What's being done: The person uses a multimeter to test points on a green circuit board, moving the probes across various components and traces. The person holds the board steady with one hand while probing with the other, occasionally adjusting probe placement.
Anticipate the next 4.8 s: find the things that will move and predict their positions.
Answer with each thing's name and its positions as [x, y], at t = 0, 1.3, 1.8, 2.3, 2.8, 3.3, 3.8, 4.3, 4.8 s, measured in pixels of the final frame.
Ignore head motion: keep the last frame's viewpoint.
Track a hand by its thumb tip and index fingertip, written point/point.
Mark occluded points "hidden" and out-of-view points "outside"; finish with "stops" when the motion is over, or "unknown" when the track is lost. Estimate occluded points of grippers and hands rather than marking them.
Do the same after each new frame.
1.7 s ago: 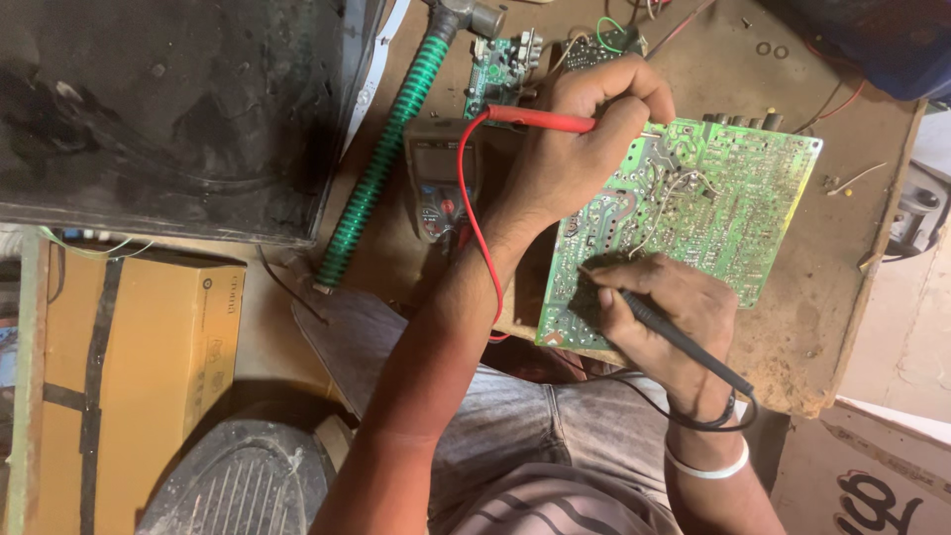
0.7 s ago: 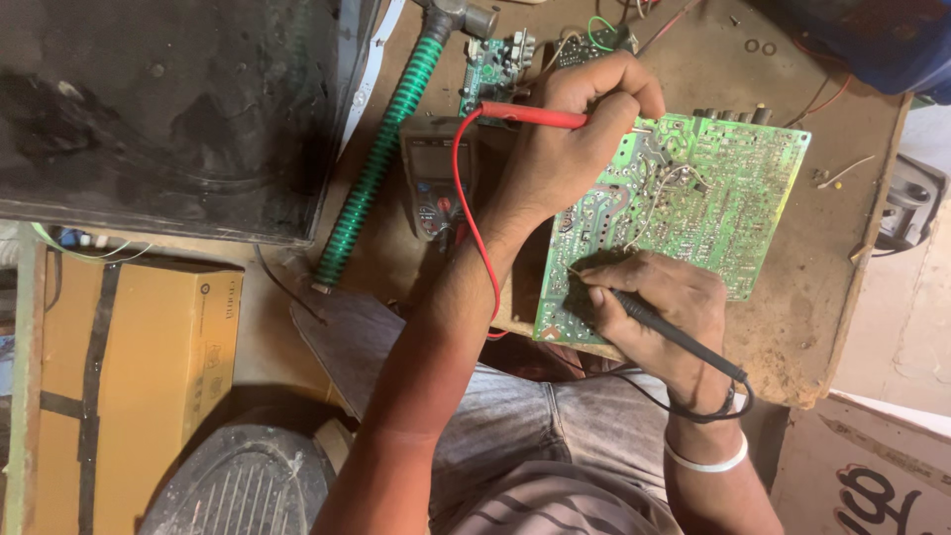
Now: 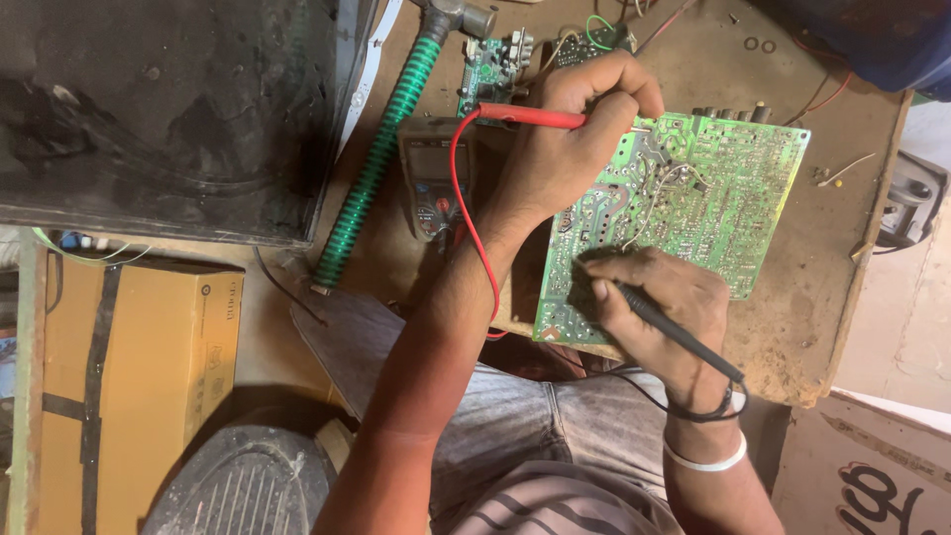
black multimeter probe: [670, 328] [667, 317] [680, 349] [654, 346] [656, 349] [657, 343] stops
right hand: [592, 278]/[596, 266] [601, 275]/[612, 244] [607, 301]/[607, 296] [586, 302]/[579, 298] [586, 305]/[580, 302] [591, 291]/[586, 286] [584, 300]/[581, 296] [588, 288]/[586, 284] [585, 300]/[581, 298]

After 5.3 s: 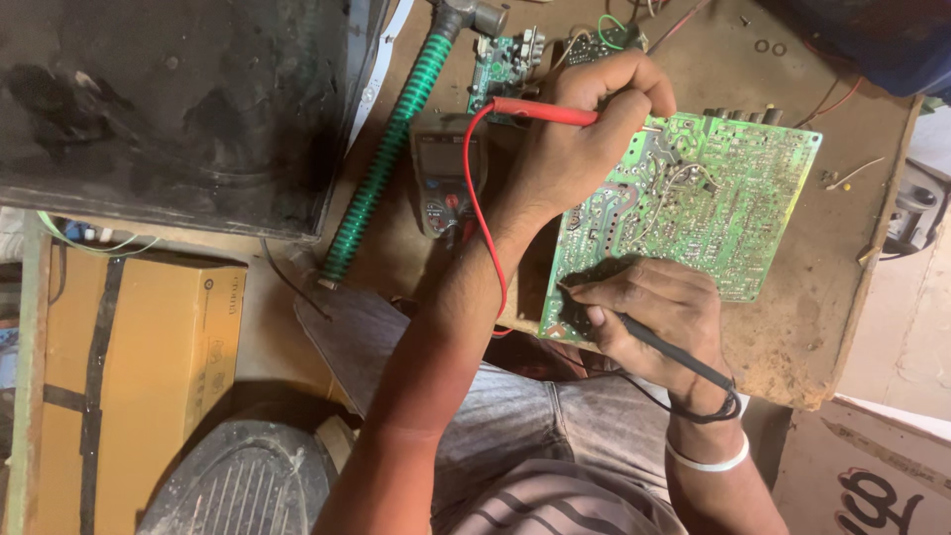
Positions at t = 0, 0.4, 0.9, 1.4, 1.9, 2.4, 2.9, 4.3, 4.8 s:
black multimeter probe: [658, 343] [660, 347] [653, 344] [658, 341] [659, 344] [654, 344] [652, 347] [657, 347] [688, 301]
right hand: [590, 301]/[586, 299] [590, 301]/[587, 296] [587, 305]/[583, 297] [587, 304]/[585, 300] [588, 303]/[585, 299] [585, 303]/[584, 296] [585, 311]/[583, 307] [586, 309]/[585, 303] [624, 243]/[624, 230]

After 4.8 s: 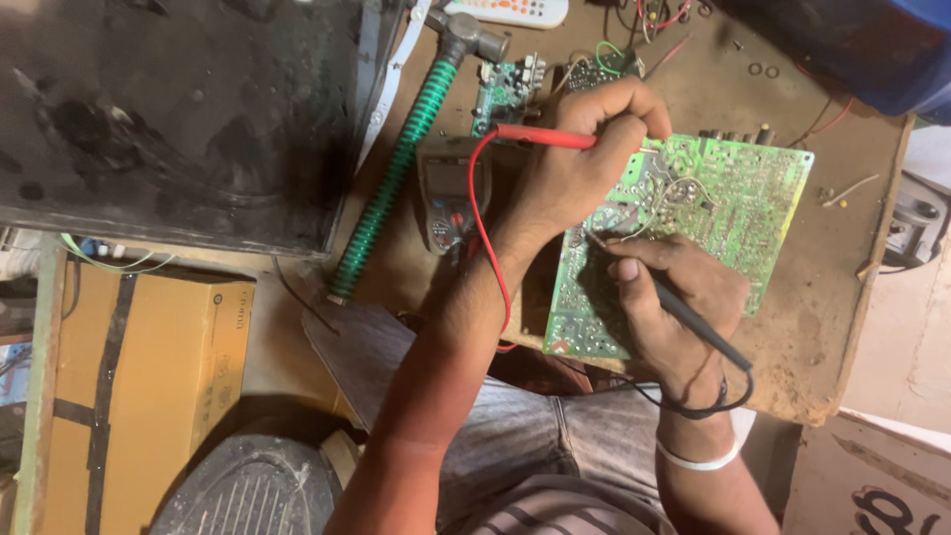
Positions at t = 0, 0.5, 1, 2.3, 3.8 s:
black multimeter probe: [682, 311] [676, 316] [682, 312] [698, 302] [710, 296]
right hand: [618, 256]/[618, 243] [610, 255]/[610, 240] [623, 256]/[621, 240] [656, 230]/[650, 222] [665, 230]/[663, 215]

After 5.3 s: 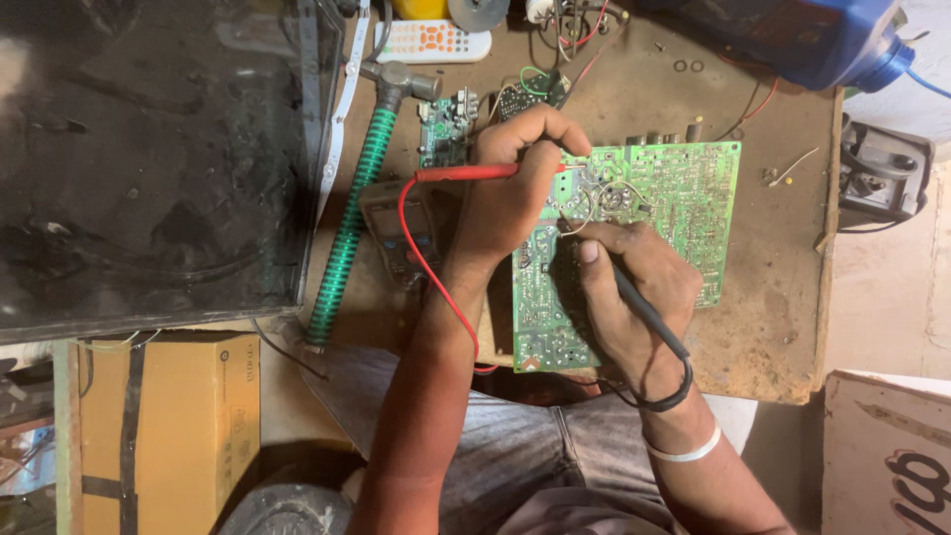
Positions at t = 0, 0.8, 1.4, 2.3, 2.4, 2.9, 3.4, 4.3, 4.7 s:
black multimeter probe: [636, 302] [636, 301] [631, 303] [626, 310] [628, 310] [636, 308] [646, 305] [694, 267] [671, 280]
right hand: [585, 242]/[582, 228] [582, 244]/[579, 230] [581, 246]/[578, 233] [589, 251]/[586, 233] [588, 250]/[583, 234] [593, 238]/[594, 231] [607, 238]/[606, 226] [630, 220]/[613, 208] [616, 219]/[604, 208]

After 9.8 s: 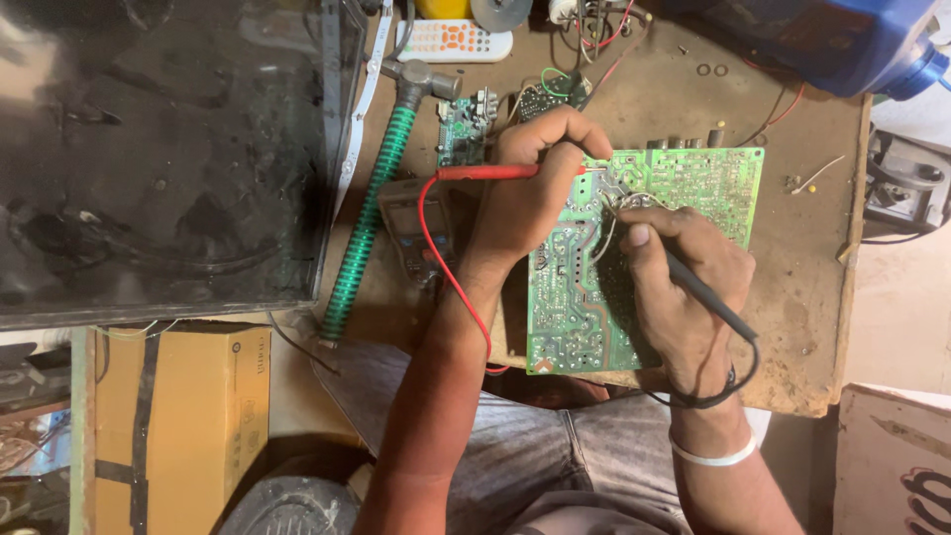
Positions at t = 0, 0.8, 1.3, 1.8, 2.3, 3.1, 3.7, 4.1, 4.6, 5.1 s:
black multimeter probe: [692, 284] [674, 292] [674, 296] [675, 294] [680, 276] [677, 287] stops
right hand: [637, 221]/[629, 208] [623, 232]/[620, 213] [620, 232]/[619, 213] [627, 230]/[623, 210] [646, 225]/[663, 210] [634, 229]/[645, 218] [641, 222]/[653, 212] [632, 228]/[642, 217] stops

